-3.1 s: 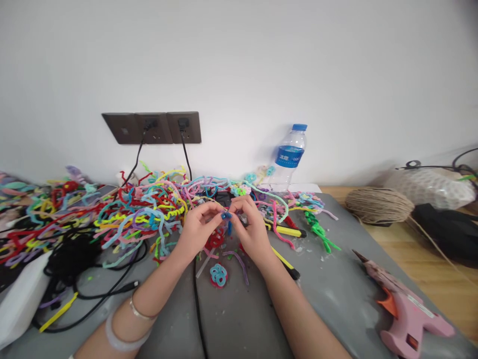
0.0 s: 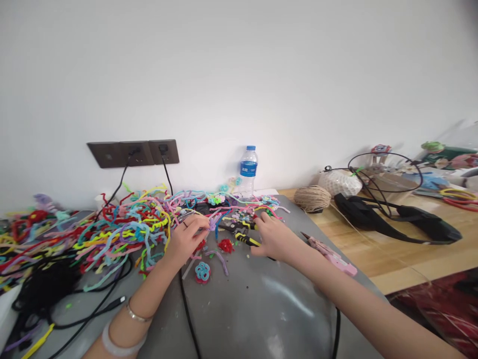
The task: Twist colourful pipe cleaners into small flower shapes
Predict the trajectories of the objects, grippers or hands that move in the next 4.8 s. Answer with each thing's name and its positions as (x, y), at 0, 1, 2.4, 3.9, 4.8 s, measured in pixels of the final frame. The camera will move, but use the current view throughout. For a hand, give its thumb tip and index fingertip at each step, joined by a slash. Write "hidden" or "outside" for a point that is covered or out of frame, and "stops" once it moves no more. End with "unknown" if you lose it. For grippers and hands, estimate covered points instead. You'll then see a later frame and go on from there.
purple and blue pipe cleaner flower: (214, 221) (211, 221) (213, 231) (212, 224) (206, 219)
yellow and black cutting pliers: (246, 235) (260, 239) (261, 259) (244, 232) (261, 233)
left hand: (207, 228)/(209, 230) (204, 225)/(206, 226) (208, 230)/(210, 232) (206, 225)/(208, 228) (199, 219)/(202, 219)
right hand: (252, 248)/(256, 231) (266, 257)/(256, 241) (269, 275)/(251, 263) (244, 239)/(245, 223) (207, 216)/(207, 216)

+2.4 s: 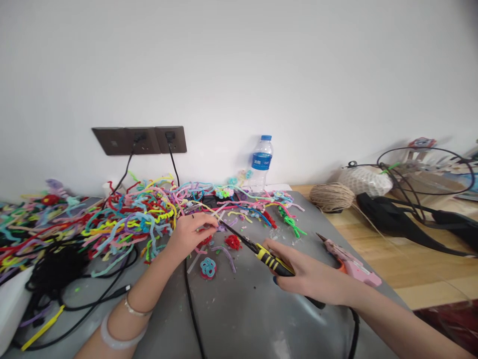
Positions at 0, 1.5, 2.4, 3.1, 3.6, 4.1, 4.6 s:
purple and blue pipe cleaner flower: (220, 226) (220, 219) (213, 213) (211, 215) (213, 216) (211, 210) (213, 209)
yellow and black cutting pliers: (272, 260) (253, 228) (272, 231) stops
left hand: (215, 224)/(217, 228) (213, 220)/(215, 223) (206, 212)/(209, 213) (208, 210)/(208, 213) (210, 218)/(209, 219) (210, 209)/(207, 214) (210, 209)/(208, 213)
right hand: (280, 278)/(260, 262) (252, 236)/(255, 219) (215, 210)/(214, 210) (211, 210)/(211, 211) (212, 212)/(215, 214) (214, 202)/(213, 209) (214, 203)/(215, 207)

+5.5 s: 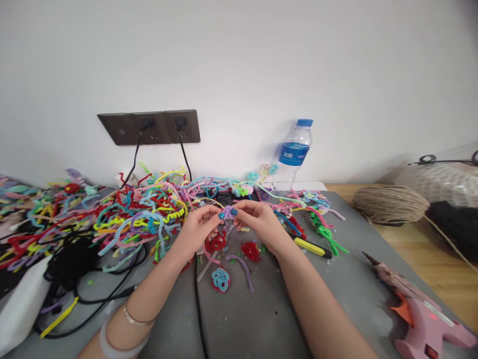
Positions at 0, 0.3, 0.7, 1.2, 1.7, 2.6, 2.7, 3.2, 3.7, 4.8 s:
left hand: (225, 214)/(224, 218) (227, 216)/(224, 215) (227, 214)/(225, 212) (228, 216)/(225, 215) (227, 213)/(223, 212) (223, 215)/(221, 215) (223, 213)/(219, 214) (224, 218)/(222, 218) (223, 215)/(224, 210) (219, 209)/(219, 205)

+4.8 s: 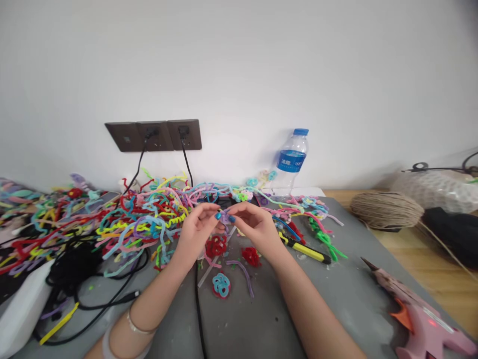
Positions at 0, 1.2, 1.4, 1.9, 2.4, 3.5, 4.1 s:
purple and blue pipe cleaner flower: (225, 216) (235, 228) (233, 225) (234, 225) (235, 230) (238, 231) (244, 238)
yellow and black cutting pliers: (300, 248) (335, 255) (342, 256) (295, 258) (290, 259) (296, 253) (309, 265)
left hand: (221, 215)/(220, 210) (237, 230)/(235, 220) (234, 227)/(233, 220) (236, 229)/(233, 225) (239, 232)/(232, 227) (240, 234)/(235, 225) (244, 240)/(244, 233)

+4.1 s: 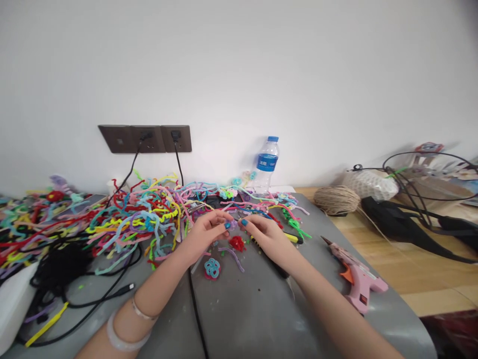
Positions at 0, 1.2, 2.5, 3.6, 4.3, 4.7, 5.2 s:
purple and blue pipe cleaner flower: (232, 223) (227, 221) (234, 234) (232, 219) (231, 220) (231, 219) (232, 226)
left hand: (232, 224)/(232, 221) (228, 222)/(227, 224) (234, 235)/(237, 234) (230, 220)/(230, 218) (227, 219)/(228, 220) (232, 222)/(226, 221) (234, 224)/(230, 225)
right hand: (244, 223)/(241, 229) (233, 221)/(234, 223) (231, 231)/(235, 229) (237, 219)/(238, 220) (231, 221)/(232, 222) (240, 213)/(235, 219) (232, 224)/(234, 225)

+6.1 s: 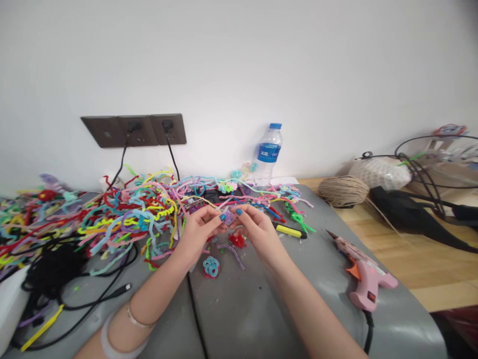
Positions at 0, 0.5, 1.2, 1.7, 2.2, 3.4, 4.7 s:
purple and blue pipe cleaner flower: (229, 215) (233, 225) (229, 220) (232, 220) (230, 223) (237, 235) (239, 233)
light blue and red pipe cleaner flower: (211, 266) (211, 266) (211, 266) (211, 266) (211, 266) (212, 267) (229, 249)
left hand: (229, 216)/(221, 220) (230, 223)/(227, 221) (232, 221)/(226, 222) (230, 221)/(229, 217) (228, 225)/(227, 223) (209, 267)/(214, 265) (240, 230)/(236, 232)
right hand: (234, 211)/(232, 214) (236, 221)/(233, 221) (231, 216)/(232, 220) (233, 219)/(233, 219) (233, 224)/(228, 221) (238, 233)/(242, 232) (243, 227)/(244, 228)

